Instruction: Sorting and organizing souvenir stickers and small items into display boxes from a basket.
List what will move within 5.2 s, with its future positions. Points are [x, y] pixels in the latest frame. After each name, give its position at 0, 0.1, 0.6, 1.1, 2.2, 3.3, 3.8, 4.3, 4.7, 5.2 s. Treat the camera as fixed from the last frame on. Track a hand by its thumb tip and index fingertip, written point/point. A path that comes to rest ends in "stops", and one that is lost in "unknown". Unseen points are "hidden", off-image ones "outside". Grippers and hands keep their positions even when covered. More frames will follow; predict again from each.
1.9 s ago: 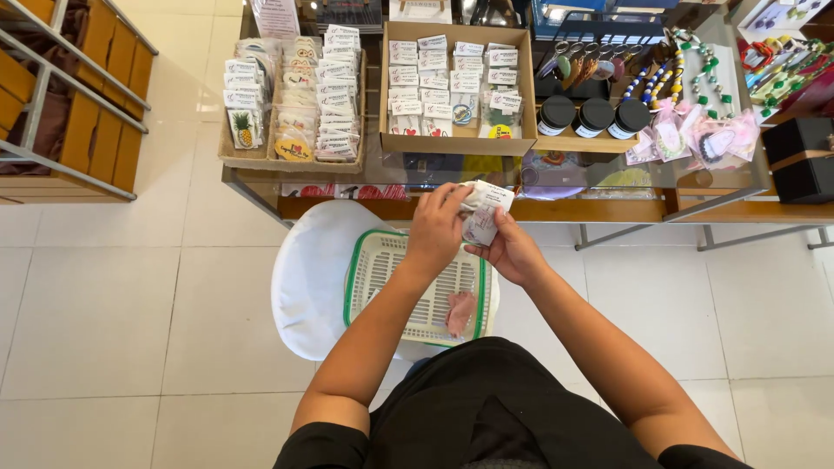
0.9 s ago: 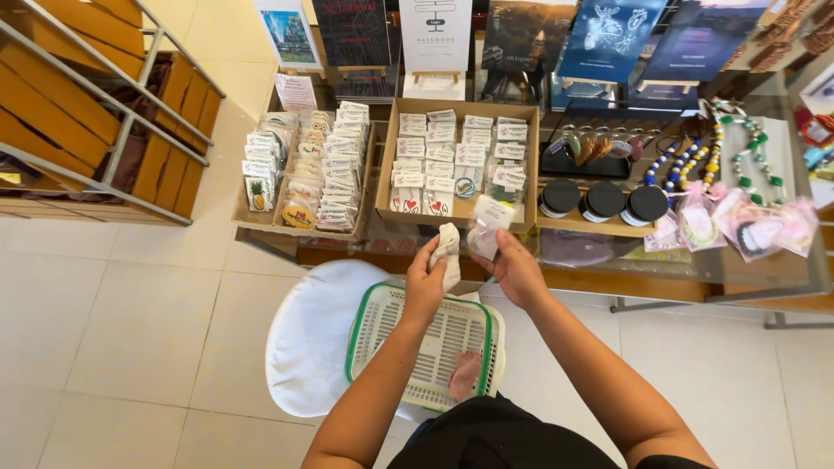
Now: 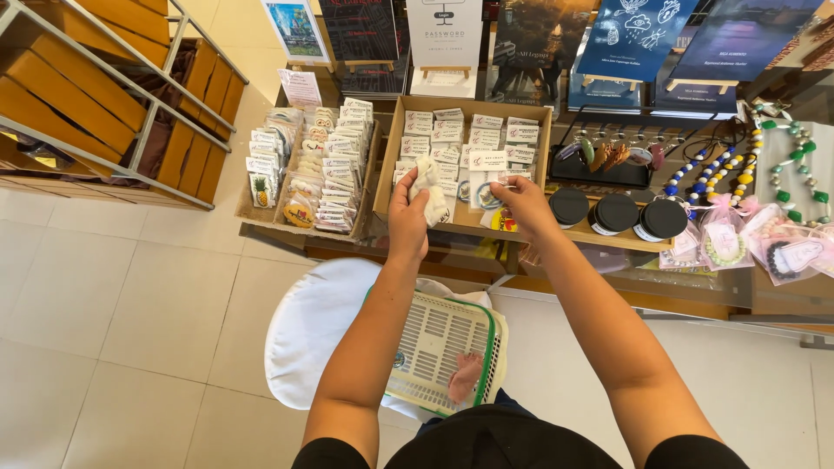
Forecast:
crumpled white cloth: [430, 190] [429, 192] [401, 227] [400, 267] [419, 398] [368, 386] [360, 394] [361, 396] [364, 403] [348, 421]
packaged round pale sticker: [487, 180] [481, 181] [467, 190] stops
packaged round blue sticker: [400, 358] [400, 358] [400, 358] [400, 358] [400, 358] [400, 358] [383, 348] [390, 352] [371, 385] [348, 452]
left hand: [427, 190]/[419, 169] [425, 193]/[417, 170] [396, 229]/[389, 208] [398, 269]/[388, 247] [432, 420]/[419, 392] [365, 390]/[362, 377] [357, 399]/[357, 384] [358, 401]/[357, 387] [361, 412]/[358, 391] [335, 442]/[353, 426]
right hand: [490, 186]/[496, 184] [486, 190]/[493, 181] [486, 198]/[494, 178] [480, 243]/[474, 230] [422, 415]/[427, 399] [396, 368]/[406, 354] [397, 357]/[406, 343] [401, 355]/[411, 343] [388, 379]/[391, 369] [382, 428]/[380, 408]

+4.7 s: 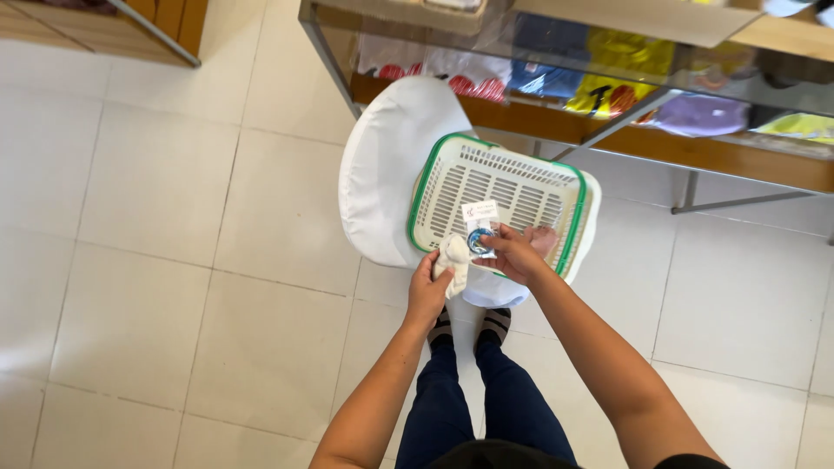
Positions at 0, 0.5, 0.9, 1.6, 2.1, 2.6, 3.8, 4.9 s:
crumpled white cloth: [453, 262] [501, 246] [563, 233] [683, 268] [746, 208] [632, 193] [699, 111] outside
packaged round blue sticker: [481, 231] [517, 280] [564, 312] [686, 243] [760, 199] [732, 180] [663, 130] outside
left hand: [452, 271]/[442, 250] [478, 275]/[509, 252] [519, 266]/[563, 235] [645, 284]/[686, 278] [698, 218]/[748, 200] [625, 197]/[626, 165] [650, 136]/[705, 115] outside
right hand: [479, 238]/[480, 228] [516, 270]/[515, 246] [551, 293]/[558, 264] [701, 203]/[645, 210] [738, 183]/[723, 182] [724, 157]/[707, 155] [688, 101]/[630, 116] outside

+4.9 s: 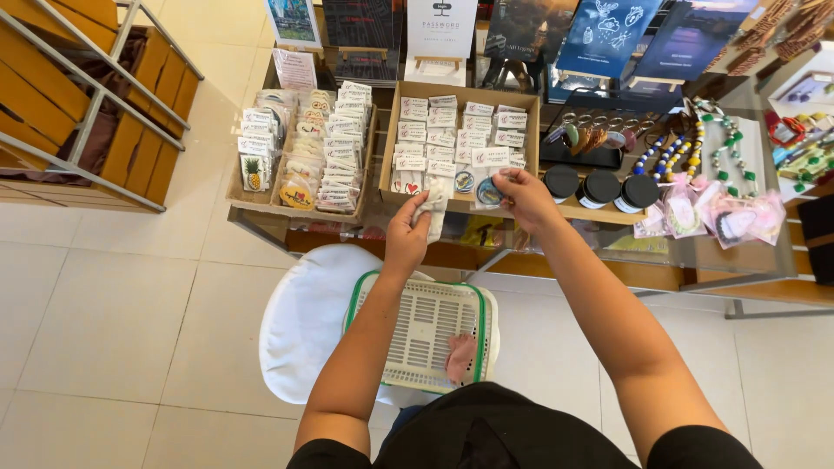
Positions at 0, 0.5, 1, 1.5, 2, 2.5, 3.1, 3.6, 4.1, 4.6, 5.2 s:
crumpled white cloth: [434, 208] [431, 208] [432, 215] [442, 211] hidden hidden [442, 168] [407, 196] [384, 221] [392, 218] [418, 173]
packaged round blue sticker: [490, 180] [471, 177] stops
left hand: [427, 218]/[430, 197] [428, 215]/[426, 196] [426, 221]/[425, 202] [436, 217]/[435, 198] [451, 175]/[458, 161] [461, 178]/[463, 171] [432, 170]/[425, 146] [398, 195]/[392, 175] [385, 211]/[375, 195] [403, 209]/[391, 202] [414, 138]/[421, 154]
right hand: [495, 175]/[501, 172] [473, 182]/[483, 163] [482, 183]/[488, 163] [512, 166]/[508, 153] [506, 176]/[501, 160] [499, 173]/[492, 158] [500, 180]/[493, 156] [480, 202]/[476, 178] [484, 223]/[487, 201] [469, 193]/[469, 172] [444, 176]/[446, 145]

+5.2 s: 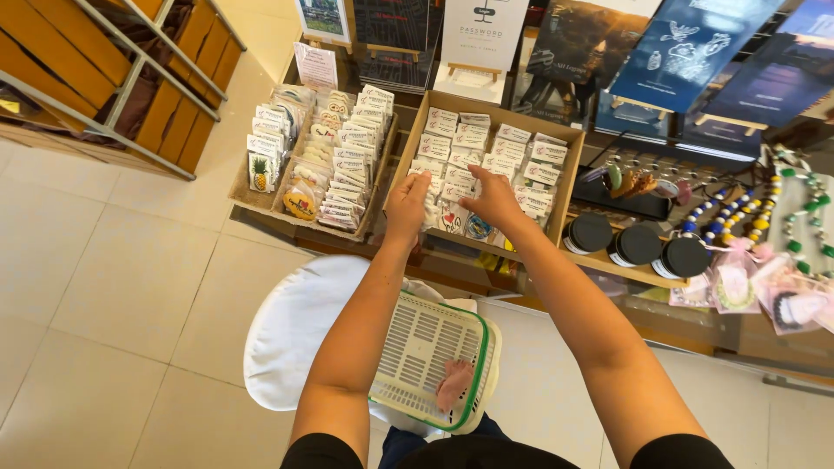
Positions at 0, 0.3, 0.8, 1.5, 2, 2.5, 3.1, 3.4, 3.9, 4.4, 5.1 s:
crumpled white cloth: [427, 212] [430, 210] [426, 228] [406, 261] [396, 332] [372, 400] [373, 347] [370, 335] [360, 342] [367, 397] [426, 424]
stack of I-love-Cebu sticker packs: [453, 208] [453, 208] [454, 208] [478, 184] [459, 314] [402, 365] [389, 327] [387, 315] [377, 314] stops
left hand: [429, 173]/[433, 192] [433, 173]/[435, 188] [424, 190]/[433, 203] [400, 222]/[413, 237] [409, 305]/[416, 291] [386, 385]/[389, 363] [374, 336]/[373, 325] [369, 321]/[368, 315] [360, 328]/[362, 325] [362, 370]/[375, 371] [426, 432]/[423, 399]
right hand: [461, 204]/[470, 168] [454, 212]/[462, 167] [455, 211]/[465, 172] [472, 197]/[490, 179] [470, 298]/[482, 290] [417, 351]/[423, 344] [394, 329]/[403, 321] [393, 315]/[402, 309] [395, 326]/[403, 319] [392, 370]/[394, 360] [436, 427]/[441, 404]

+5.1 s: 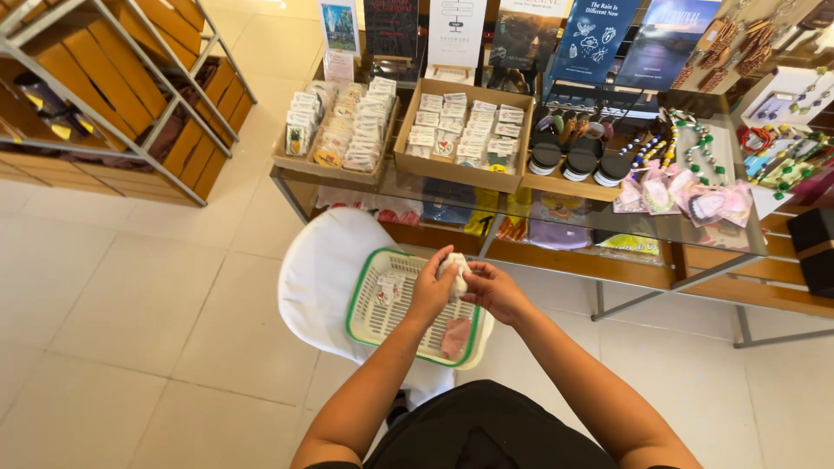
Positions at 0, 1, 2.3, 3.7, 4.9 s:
crumpled white cloth: [455, 272] [458, 244] [436, 145] [427, 163] [404, 324]
stack of I-love-Cebu sticker packs: [447, 138] [447, 138] [447, 138] [474, 103] [431, 309]
left hand: [456, 266]/[451, 247] [465, 242]/[460, 220] [438, 145]/[425, 130] [426, 160]/[415, 142] [403, 323]/[399, 303]
right hand: [463, 273]/[464, 265] [471, 240]/[473, 232] [456, 158]/[465, 149] [480, 102]/[491, 102] [442, 312]/[445, 306]

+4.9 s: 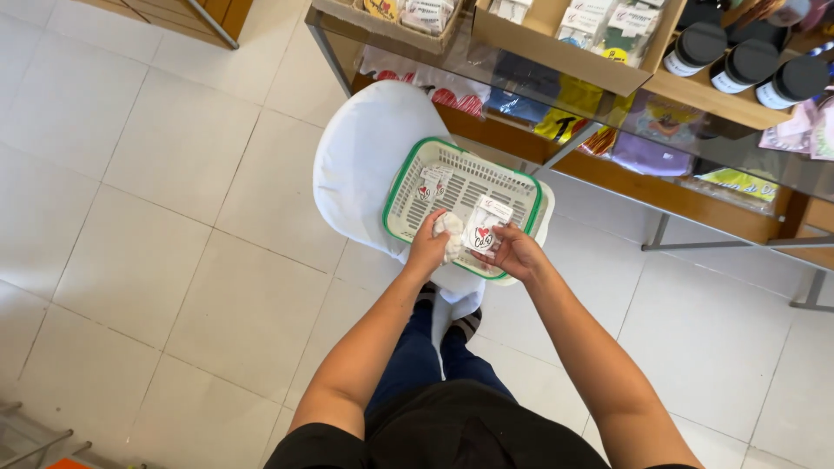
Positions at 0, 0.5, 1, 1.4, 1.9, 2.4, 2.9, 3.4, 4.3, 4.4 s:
crumpled white cloth: [450, 234] [412, 216] [413, 211] [404, 212] [417, 216] [485, 251] [529, 248] [523, 174] [541, 42] [541, 36]
stack of I-love-Cebu sticker packs: [486, 225] [448, 218] [431, 200] [423, 202] [423, 202] [423, 202] [423, 202] [423, 202] hidden hidden
left hand: [450, 233]/[446, 209] [410, 213]/[407, 196] [411, 208]/[405, 194] [402, 211]/[397, 197] [414, 213]/[412, 190] [483, 250]/[486, 218] [524, 245]/[523, 209] [522, 171]/[521, 132] [541, 28]/[531, 2] [537, 22]/[522, 6]
right hand: [494, 227]/[499, 220] [452, 224]/[462, 219] [434, 216]/[443, 212] [435, 216]/[442, 209] [444, 237]/[445, 228] [509, 245]/[511, 234] [572, 250]/[570, 239] [570, 197]/[568, 183] [604, 7]/[597, 3] outside

